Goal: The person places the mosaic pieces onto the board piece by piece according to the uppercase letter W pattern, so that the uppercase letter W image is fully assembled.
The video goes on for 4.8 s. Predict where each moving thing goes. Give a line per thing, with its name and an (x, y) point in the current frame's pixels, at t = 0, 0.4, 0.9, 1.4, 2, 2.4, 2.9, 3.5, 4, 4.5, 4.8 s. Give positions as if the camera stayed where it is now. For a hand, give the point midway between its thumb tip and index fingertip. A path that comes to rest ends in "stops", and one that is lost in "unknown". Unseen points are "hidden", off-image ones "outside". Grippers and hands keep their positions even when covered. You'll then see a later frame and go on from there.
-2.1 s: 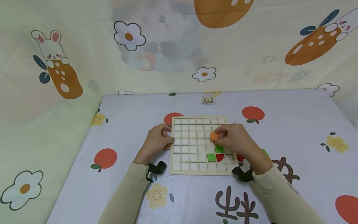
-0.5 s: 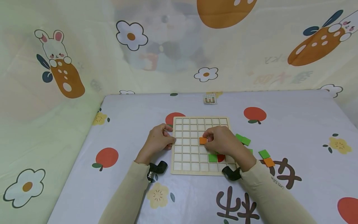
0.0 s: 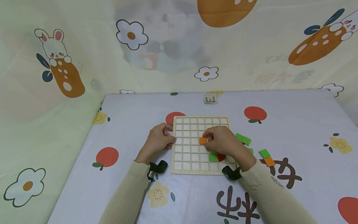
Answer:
green square tile: (247, 141) (247, 141) (247, 141) (247, 141) (247, 141) (245, 140) (244, 137) (243, 137) (230, 139) (218, 143) (212, 144)
right hand: (210, 141) (210, 141) (210, 140) (231, 136) (250, 141) (249, 140) (246, 136) (245, 138) (234, 140) (222, 143) (216, 145)

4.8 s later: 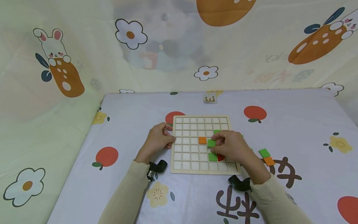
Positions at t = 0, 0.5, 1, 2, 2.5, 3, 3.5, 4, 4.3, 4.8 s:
green square tile: (211, 143) (205, 145) (204, 147) stops
right hand: (216, 144) (210, 147) (209, 148) (209, 148) (209, 148) (209, 148) (208, 148) (209, 142) (218, 138) (237, 139)

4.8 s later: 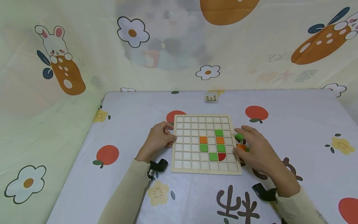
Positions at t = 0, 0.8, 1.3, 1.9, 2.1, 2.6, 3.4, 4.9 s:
orange square tile: (242, 147) (242, 147) (242, 148) (241, 148) (240, 145) (238, 144) (218, 149) (205, 155)
right hand: (238, 139) (246, 147) (245, 149) (244, 146) (243, 143) (242, 144) (223, 150) (211, 155)

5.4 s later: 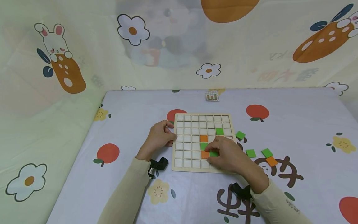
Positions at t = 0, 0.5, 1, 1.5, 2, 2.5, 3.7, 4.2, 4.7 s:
green square tile: (251, 153) (251, 153) (251, 153) (251, 153) (251, 153) (251, 153) (244, 150) (238, 147) (235, 146)
right hand: (211, 155) (211, 155) (212, 153) (218, 147) (244, 145) (254, 152) (250, 147) (243, 143) (238, 146)

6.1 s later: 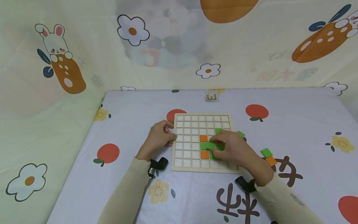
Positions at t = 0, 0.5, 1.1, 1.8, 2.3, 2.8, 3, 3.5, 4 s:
green square tile: (211, 146) (202, 149) (197, 152) (196, 153) stops
right hand: (216, 145) (208, 148) (203, 151) (201, 153) (202, 153) (201, 150) (203, 147) (221, 137) (239, 130)

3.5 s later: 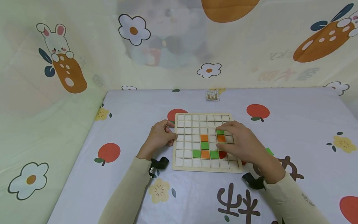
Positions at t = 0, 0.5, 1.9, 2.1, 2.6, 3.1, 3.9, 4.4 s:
green square tile: (241, 134) (241, 134) (239, 130) (237, 130) (235, 129) (227, 127) (204, 125) (195, 125)
right hand: (221, 136) (240, 130) (242, 129) (241, 130) (239, 130) (232, 128) (210, 127) (201, 127)

